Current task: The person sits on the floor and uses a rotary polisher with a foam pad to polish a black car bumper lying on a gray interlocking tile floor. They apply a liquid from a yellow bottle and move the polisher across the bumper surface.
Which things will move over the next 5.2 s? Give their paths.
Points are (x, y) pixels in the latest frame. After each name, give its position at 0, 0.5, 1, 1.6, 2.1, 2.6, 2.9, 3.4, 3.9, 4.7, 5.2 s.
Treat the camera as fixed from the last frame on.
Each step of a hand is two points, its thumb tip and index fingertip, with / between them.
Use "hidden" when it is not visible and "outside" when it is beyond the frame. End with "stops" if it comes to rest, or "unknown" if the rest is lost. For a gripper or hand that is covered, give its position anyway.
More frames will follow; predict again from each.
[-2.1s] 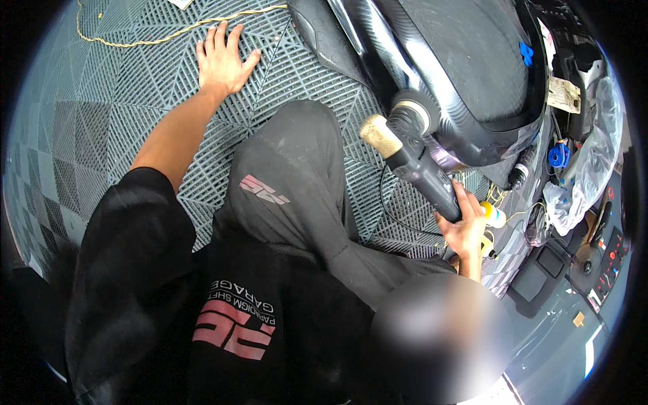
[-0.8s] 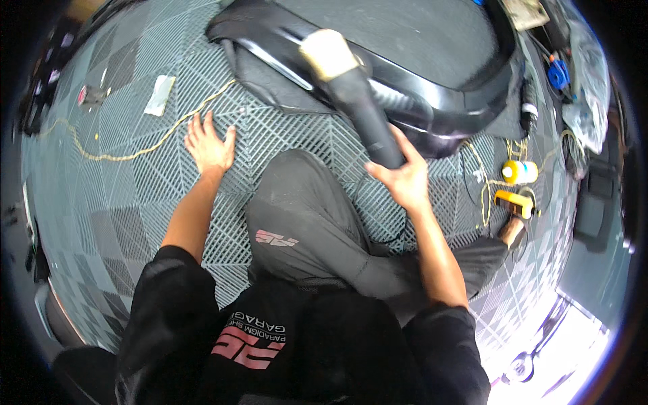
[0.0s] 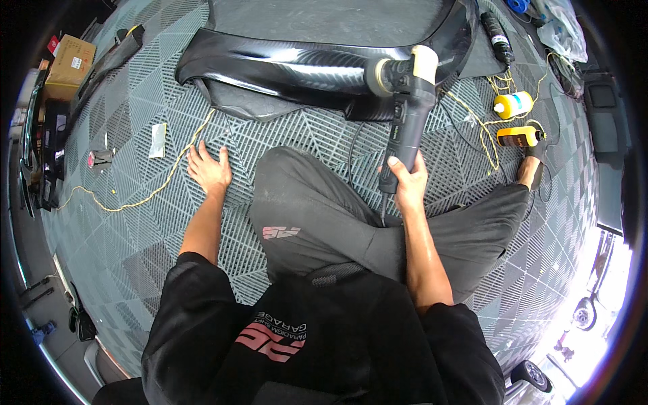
black rotary polisher: (412, 111) (402, 92) (302, 68) (242, 56) (382, 64) (437, 113) (458, 114) (448, 135) (440, 135) (454, 106) (442, 69)
right hand: (389, 157)/(397, 145) (392, 149)/(415, 124) (308, 130)/(337, 94) (245, 111)/(274, 76) (364, 134)/(399, 100) (394, 145)/(411, 125) (418, 132)/(423, 123) (407, 150)/(411, 139) (393, 157)/(400, 145) (420, 145)/(429, 135) (424, 126)/(438, 98)

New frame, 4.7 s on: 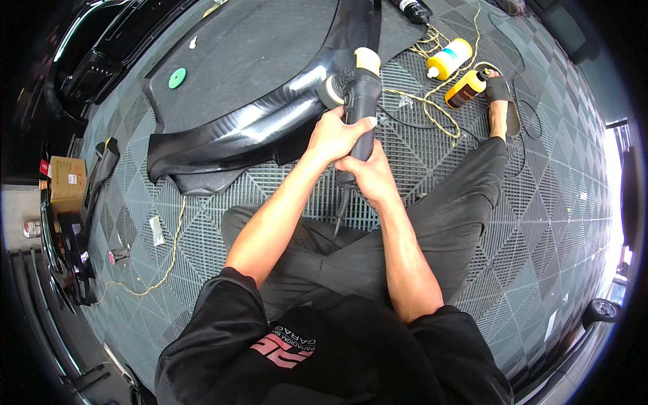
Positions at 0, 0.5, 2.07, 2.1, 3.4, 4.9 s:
black rotary polisher: (361, 104) (332, 76) (294, 112) (295, 111) (336, 75) (382, 83)
left hand: (373, 122)/(357, 119) (345, 86)/(339, 90) (314, 117)/(309, 117) (316, 117)/(310, 117) (355, 84)/(346, 84) (397, 101)/(374, 90)
right hand: (341, 160)/(350, 145) (336, 141)/(346, 105) (325, 207)/(323, 122) (327, 207)/(324, 121) (347, 140)/(364, 95) (367, 140)/(378, 109)

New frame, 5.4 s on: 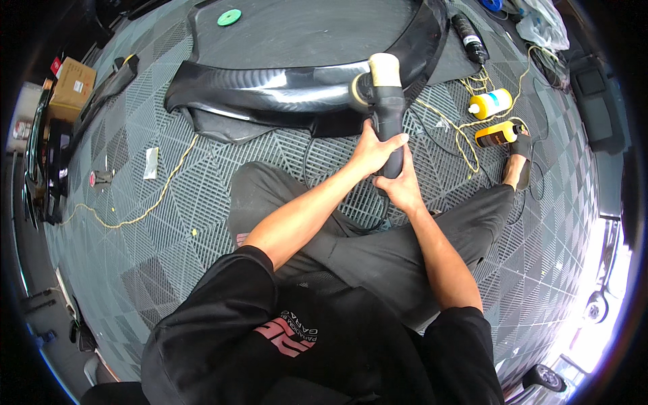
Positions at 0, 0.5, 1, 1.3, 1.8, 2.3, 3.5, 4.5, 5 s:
black rotary polisher: (389, 109) (315, 115) (397, 105) (390, 91) (352, 87) (330, 81) (439, 74) (318, 79) (246, 71)
left hand: (405, 136)/(381, 120) (334, 123)/(330, 124) (412, 125)/(395, 120) (409, 108)/(398, 107) (370, 98)/(368, 94) (351, 90)/(343, 94) (398, 122)/(392, 127) (206, 125)/(192, 122) (185, 189)/(167, 193)
right hand: (375, 178)/(403, 138) (338, 177)/(354, 125) (379, 167)/(401, 135) (381, 156)/(411, 119) (360, 154)/(386, 111) (339, 147)/(361, 103) (429, 111)/(436, 100) (341, 139)/(351, 98) (268, 113)/(279, 74)

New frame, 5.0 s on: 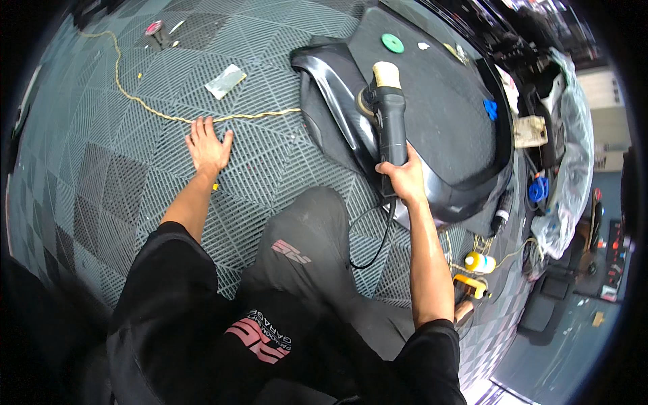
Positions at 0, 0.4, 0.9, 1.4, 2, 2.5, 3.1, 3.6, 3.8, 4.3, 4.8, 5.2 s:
black rotary polisher: (391, 117) (376, 59) (355, 29) (322, 30) (303, 28) (294, 33) (304, 42) (333, 59) (341, 70) (364, 100) (356, 88) (379, 147)
right hand: (379, 167)/(403, 142) (373, 95)/(386, 84) (362, 47)/(370, 45) (343, 51)/(343, 35) (324, 42)/(323, 26) (313, 44)/(310, 28) (337, 61)/(327, 30) (367, 97)/(363, 59) (379, 113)/(377, 73) (400, 145)/(399, 102) (386, 136)/(388, 95) (405, 198)/(412, 156)

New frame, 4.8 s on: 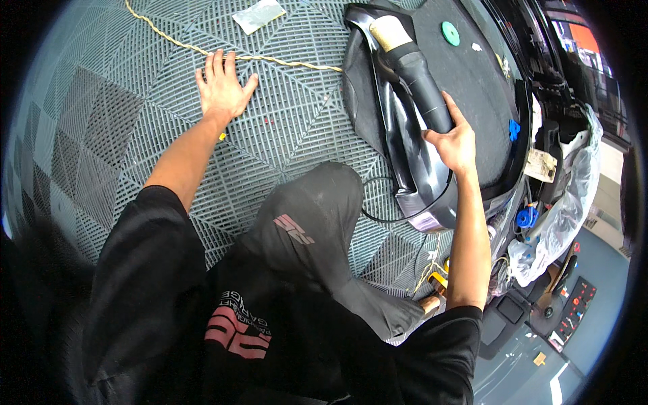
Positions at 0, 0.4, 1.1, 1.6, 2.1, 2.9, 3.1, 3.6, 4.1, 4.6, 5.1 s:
black rotary polisher: (413, 71) (415, 139) (387, 125) (410, 216) (387, 179) (405, 244) (400, 238) (387, 207) (402, 246) (390, 206) (383, 204)
left hand: (253, 77)/(229, 53) (253, 71)/(227, 47) (407, 141)/(397, 137) (422, 227)/(413, 224) (402, 179)/(392, 178) (418, 248)/(408, 249) (413, 239)/(405, 239) (396, 203)/(389, 205) (418, 248)/(406, 245) (401, 210)/(394, 206) (391, 214)/(384, 205)
right hand: (428, 133)/(444, 92) (423, 198)/(444, 161) (393, 185)/(414, 152) (406, 258)/(428, 238) (387, 230)/(410, 205) (398, 284)/(421, 267) (396, 278)/(418, 260) (387, 247)/(408, 228) (399, 281)/(420, 265) (391, 246)/(414, 228) (385, 241)/(406, 223)

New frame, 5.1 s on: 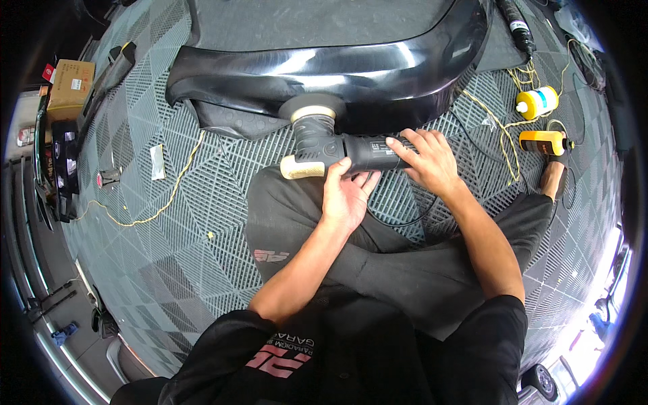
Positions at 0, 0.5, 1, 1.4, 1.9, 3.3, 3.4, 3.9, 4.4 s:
black rotary polisher: (344, 153) (348, 156) (346, 154) (322, 133) (410, 133) (213, 84) (222, 83) (301, 72) (403, 62)
left hand: (344, 158)/(353, 150) (351, 161)/(360, 155) (347, 157)/(356, 151) (320, 130)/(333, 130) (431, 145)/(419, 133) (201, 73)/(220, 84) (213, 70)/(229, 82) (304, 59)/(284, 71) (417, 54)/(367, 53)
right hand: (410, 170)/(389, 139) (413, 171)/(393, 139) (412, 167)/(391, 135) (388, 162)/(373, 122) (445, 184)/(453, 139) (231, 151)/(247, 88) (237, 152)/(258, 89) (301, 158)/(341, 96) (393, 147)/(431, 94)

